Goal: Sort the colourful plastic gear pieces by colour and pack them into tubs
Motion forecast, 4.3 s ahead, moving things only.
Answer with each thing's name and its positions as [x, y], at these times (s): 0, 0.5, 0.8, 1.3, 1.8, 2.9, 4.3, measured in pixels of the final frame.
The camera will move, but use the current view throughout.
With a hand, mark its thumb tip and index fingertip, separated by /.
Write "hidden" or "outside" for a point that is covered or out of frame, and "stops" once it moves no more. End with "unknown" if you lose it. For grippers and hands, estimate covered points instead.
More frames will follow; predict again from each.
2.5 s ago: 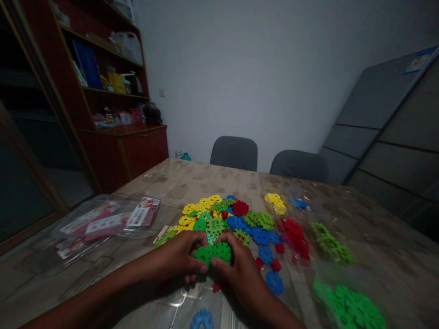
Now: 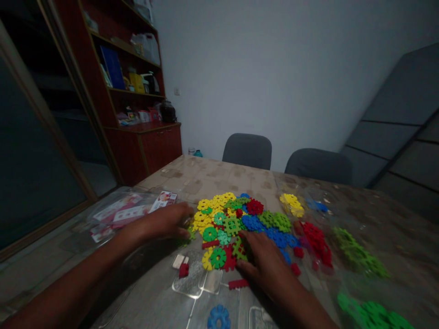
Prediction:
bunch of lime green square pieces: [239, 249] [230, 226] [230, 231] [227, 245] [229, 245] [345, 234] [350, 240]
left hand: [187, 235]/[195, 222] [181, 248]/[194, 228] [197, 237]/[211, 212] [222, 258]/[227, 235] [221, 228]/[222, 226] [217, 227]/[222, 227] [216, 231]/[223, 232]
right hand: [243, 263]/[238, 235] [238, 237]/[229, 214] [233, 244]/[228, 215] [231, 264]/[228, 217] [230, 260]/[225, 243] [347, 234]/[348, 231] [379, 249]/[364, 246]

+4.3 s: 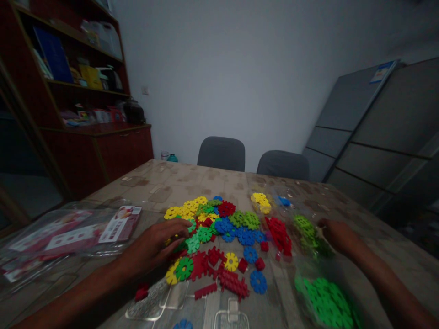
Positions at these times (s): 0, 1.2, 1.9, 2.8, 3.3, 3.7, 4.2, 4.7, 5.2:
pile of mixed colourful gear pieces: [215, 239] [215, 239] [215, 239] [206, 239] [200, 253] [201, 252] [193, 259] [195, 260] [192, 261]
small clear bag with pink label: [120, 225] [120, 225] [120, 225] [120, 225] [120, 225] [120, 225] [120, 225] [120, 225] [140, 218]
left hand: [181, 240]/[190, 240] [180, 239]/[188, 239] [174, 233]/[179, 234] [186, 221]/[185, 205] [184, 225]/[187, 215] unknown
right hand: [325, 233]/[316, 232] [327, 240]/[320, 241] unknown

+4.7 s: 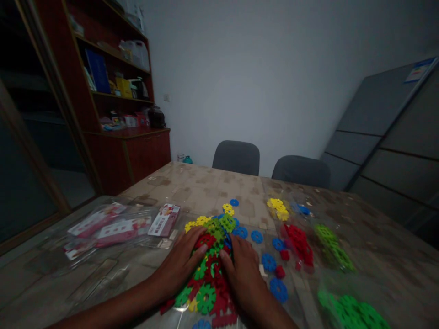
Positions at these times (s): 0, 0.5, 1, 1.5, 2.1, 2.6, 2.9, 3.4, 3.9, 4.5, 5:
pile of mixed colourful gear pieces: [215, 259] [212, 260] [212, 260] [212, 260] [212, 260] [212, 260] [212, 260] [211, 261] [212, 262] [224, 264] [226, 269]
small clear bag with pink label: [165, 221] [168, 215] [172, 196] [187, 195] stops
clear bag with wide pink label: [123, 230] [123, 230] [123, 230] [123, 230] [152, 225] [157, 216] stops
clear bag with long pink label: [96, 219] [96, 219] [96, 219] [104, 216] [126, 207] stops
left hand: [202, 246]/[206, 231] [171, 231]/[179, 218] [181, 203]/[182, 198] [117, 202]/[116, 200] [156, 233]/[162, 209] [175, 215]/[178, 205] [226, 211]/[230, 202] [239, 220]/[240, 220] [194, 230]/[198, 216] [217, 259]/[219, 238] [232, 225]/[233, 232]
right hand: [225, 252]/[230, 237] [249, 259]/[252, 243] [245, 262]/[247, 248] [251, 281]/[250, 259] [255, 256]/[259, 242] [251, 254]/[254, 241] [254, 251]/[258, 239] [253, 246]/[259, 235] [253, 250]/[253, 238] [249, 254]/[247, 242] [255, 250]/[250, 243]

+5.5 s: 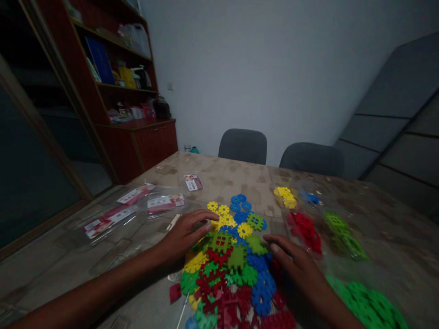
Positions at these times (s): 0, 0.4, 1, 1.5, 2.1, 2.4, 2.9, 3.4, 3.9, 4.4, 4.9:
bunch of red gear pieces: hidden hidden hidden hidden [257, 271] [241, 295] [256, 276] [240, 276] [230, 279] [221, 283] [261, 261]
left hand: [213, 226]/[221, 224] [216, 247]/[225, 248] outside/[230, 275] [203, 293]/[227, 265] [204, 291]/[231, 260] [203, 300]/[230, 259] [208, 287]/[232, 250] [222, 308]/[236, 249] [214, 300]/[232, 243] [207, 269]/[227, 231] [207, 261]/[225, 231]
right hand: [270, 244]/[260, 241] [262, 285]/[249, 276] [243, 324]/[237, 276] [267, 315]/[246, 278] [256, 296]/[247, 257] outside/[231, 284] [258, 299]/[246, 259] [246, 303]/[235, 259] [247, 304]/[232, 264] [225, 316]/[217, 272] [262, 281]/[255, 250]

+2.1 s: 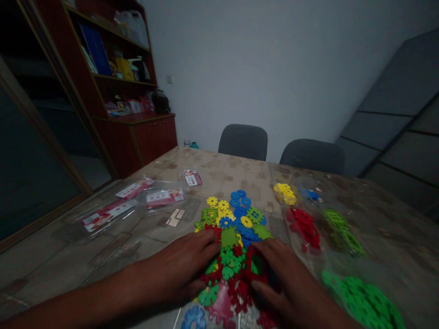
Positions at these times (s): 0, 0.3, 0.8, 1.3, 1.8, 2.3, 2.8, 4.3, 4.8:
bunch of red gear pieces: [255, 266] [239, 289] [254, 270] [238, 270] [229, 273] [219, 277] [260, 256] [300, 218] [300, 218]
bunch of green gears: hidden hidden hidden hidden hidden hidden hidden [241, 263] [251, 268]
left hand: [203, 284]/[230, 255] [202, 292]/[229, 254] [207, 280]/[231, 245] [220, 301]/[235, 244] [213, 293]/[231, 238] [206, 263]/[227, 226] [206, 255]/[224, 226] [201, 272]/[213, 263] [201, 249]/[202, 251]
right hand: [254, 290]/[245, 252] [242, 323]/[229, 278] [256, 292]/[245, 254] [245, 297]/[234, 254] [245, 297]/[231, 258] [223, 308]/[216, 266] [260, 276]/[254, 245] [257, 277]/[246, 260] [252, 275]/[250, 274]

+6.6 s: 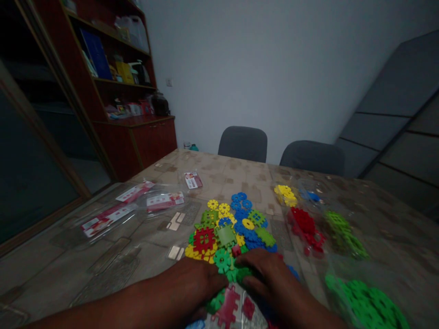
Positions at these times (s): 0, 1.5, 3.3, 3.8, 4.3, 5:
small bunch of green gears: [217, 301] [213, 314] hidden hidden hidden hidden
left hand: [204, 312]/[224, 302] [210, 317]/[210, 316] [202, 242]/[205, 232] [191, 264]/[194, 246] [200, 263]/[213, 239] [202, 258]/[207, 248]
right hand: [247, 282]/[236, 266] [241, 274]/[238, 271] [299, 282]/[284, 277] [213, 272]/[207, 272] [229, 247]/[223, 247] [219, 264]/[219, 256]

